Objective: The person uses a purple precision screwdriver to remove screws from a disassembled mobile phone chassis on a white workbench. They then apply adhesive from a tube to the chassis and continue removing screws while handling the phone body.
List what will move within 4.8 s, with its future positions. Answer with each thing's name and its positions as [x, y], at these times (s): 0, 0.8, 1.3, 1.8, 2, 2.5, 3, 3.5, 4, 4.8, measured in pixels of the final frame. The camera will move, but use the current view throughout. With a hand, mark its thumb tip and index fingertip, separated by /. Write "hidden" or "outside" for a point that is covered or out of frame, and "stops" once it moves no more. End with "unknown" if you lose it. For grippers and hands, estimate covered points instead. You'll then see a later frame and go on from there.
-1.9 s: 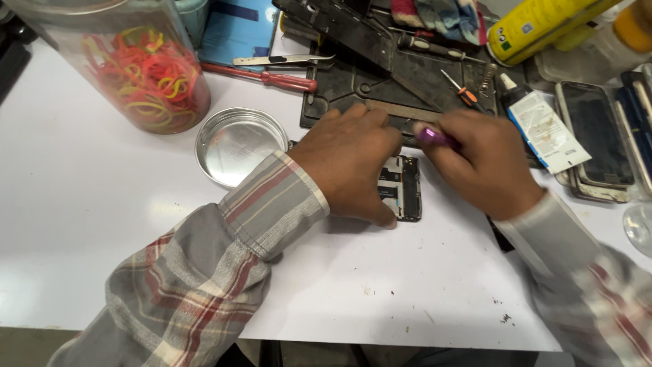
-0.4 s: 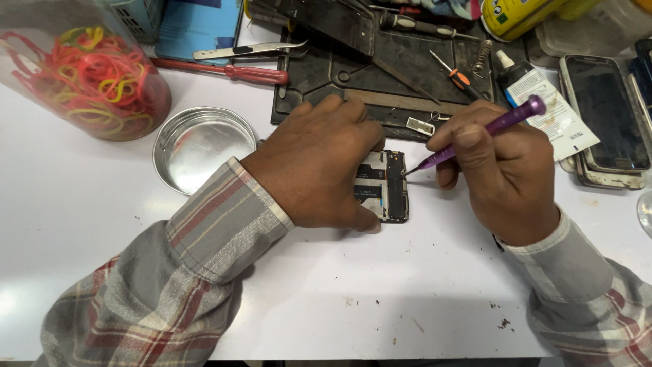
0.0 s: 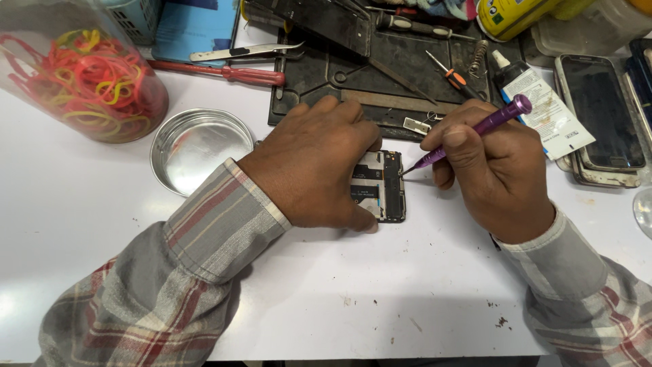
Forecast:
disassembled phone chassis: [360, 187] [358, 187] [359, 187] [359, 186] [348, 181] [358, 182] [339, 181] [324, 174] [318, 184] [241, 164]
purple precision screwdriver: [469, 136] [441, 146] [453, 134] [459, 128] [484, 107] [470, 95] [450, 84] [443, 83] [443, 80] [390, 198]
left hand: [366, 234]/[366, 153] [364, 233]/[363, 155] [365, 234]/[365, 156] [369, 232]/[363, 153] [354, 221]/[338, 148] [353, 192]/[370, 142] [317, 217]/[343, 190] [303, 218]/[336, 185] [293, 218]/[326, 191] [233, 144]/[230, 131]
right hand: [450, 132]/[430, 151] [423, 159]/[435, 145] [443, 140]/[446, 132] [465, 126]/[458, 117] [491, 96]/[479, 98] [472, 84]/[466, 80] [446, 76]/[441, 72] [438, 75]/[435, 72] [438, 70]/[435, 70] [381, 234]/[379, 223]

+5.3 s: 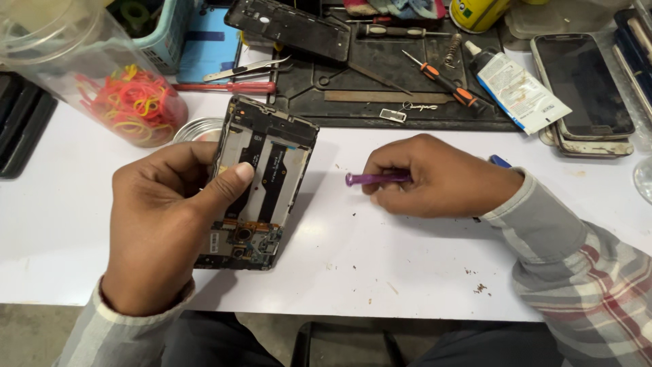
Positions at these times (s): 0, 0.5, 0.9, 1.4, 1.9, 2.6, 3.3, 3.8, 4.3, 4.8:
disassembled phone chassis: [255, 188] [263, 207] [272, 219] [287, 220] [300, 246] [324, 227] [337, 207] [358, 195] [385, 164] [405, 173]
purple precision screwdriver: [392, 178] [381, 197] [388, 143] [389, 97] [407, 102] [391, 133] [409, 176] [429, 228] [441, 212] [483, 191]
left hand: [246, 170]/[250, 161] [251, 188]/[253, 184] [259, 197]/[263, 196] [276, 194]/[283, 190] [304, 220]/[313, 217] [326, 213]/[322, 188] [364, 240]/[348, 179] [375, 226]/[358, 181] [394, 190]/[375, 150] [404, 203]/[391, 155]
right hand: [379, 203]/[374, 199] [363, 221]/[357, 214] [377, 157]/[379, 153] [376, 103]/[379, 98] [381, 111]/[383, 116] [359, 142]/[370, 145] [396, 181]/[387, 166] [417, 228]/[411, 206] [425, 192]/[428, 178] [461, 198]/[451, 183]

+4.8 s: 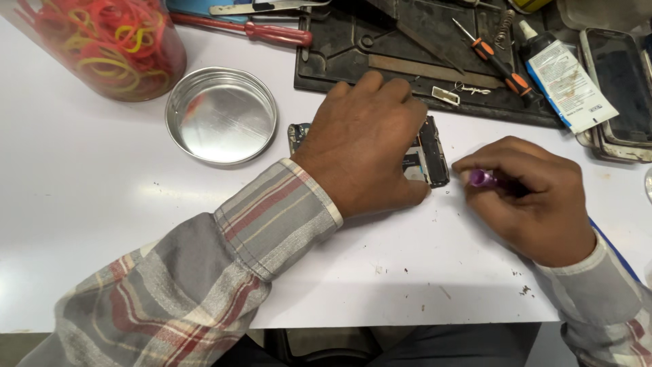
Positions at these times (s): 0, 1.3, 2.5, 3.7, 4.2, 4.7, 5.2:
disassembled phone chassis: [416, 155] [416, 165] [403, 176] [374, 186] [362, 179] [362, 185] [367, 208]
purple precision screwdriver: [491, 180] [499, 77] [485, 151] [507, 113] [479, 136] [470, 139] [459, 143]
left hand: [412, 187]/[402, 133] [404, 201]/[421, 129] [415, 196]/[447, 127] [395, 158]/[386, 142] [377, 144]/[352, 144] [377, 150]/[348, 145] [389, 172]/[365, 162]
right hand: [467, 186]/[459, 169] [468, 81]/[467, 74] [453, 175]/[433, 161] [474, 127]/[441, 123] [426, 161]/[438, 126] [418, 157]/[432, 128] [410, 158]/[423, 133]

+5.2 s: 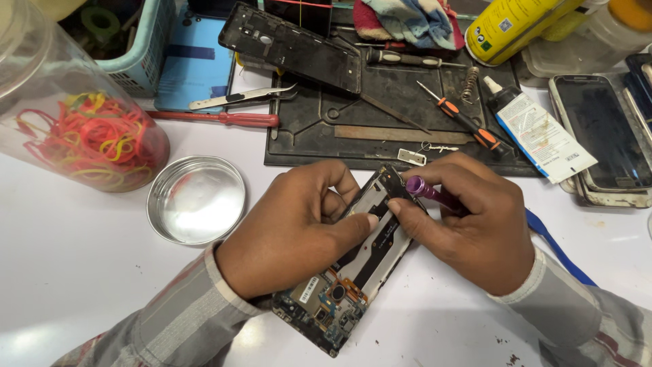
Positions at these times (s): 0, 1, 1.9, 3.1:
disassembled phone chassis: [354, 261] [357, 213] [327, 154] [264, 140]
purple precision screwdriver: [436, 195] [463, 160] [420, 190] [422, 218]
black phone back cover: [290, 49] [290, 49] [290, 49] [335, 7]
left hand: [371, 225]/[347, 218] [352, 195]/[350, 180] [339, 147]/[331, 93] [175, 83]/[274, 77]
right hand: [395, 208]/[405, 184] [429, 173]/[423, 162] [412, 171]/[395, 184] [403, 85]/[396, 71]

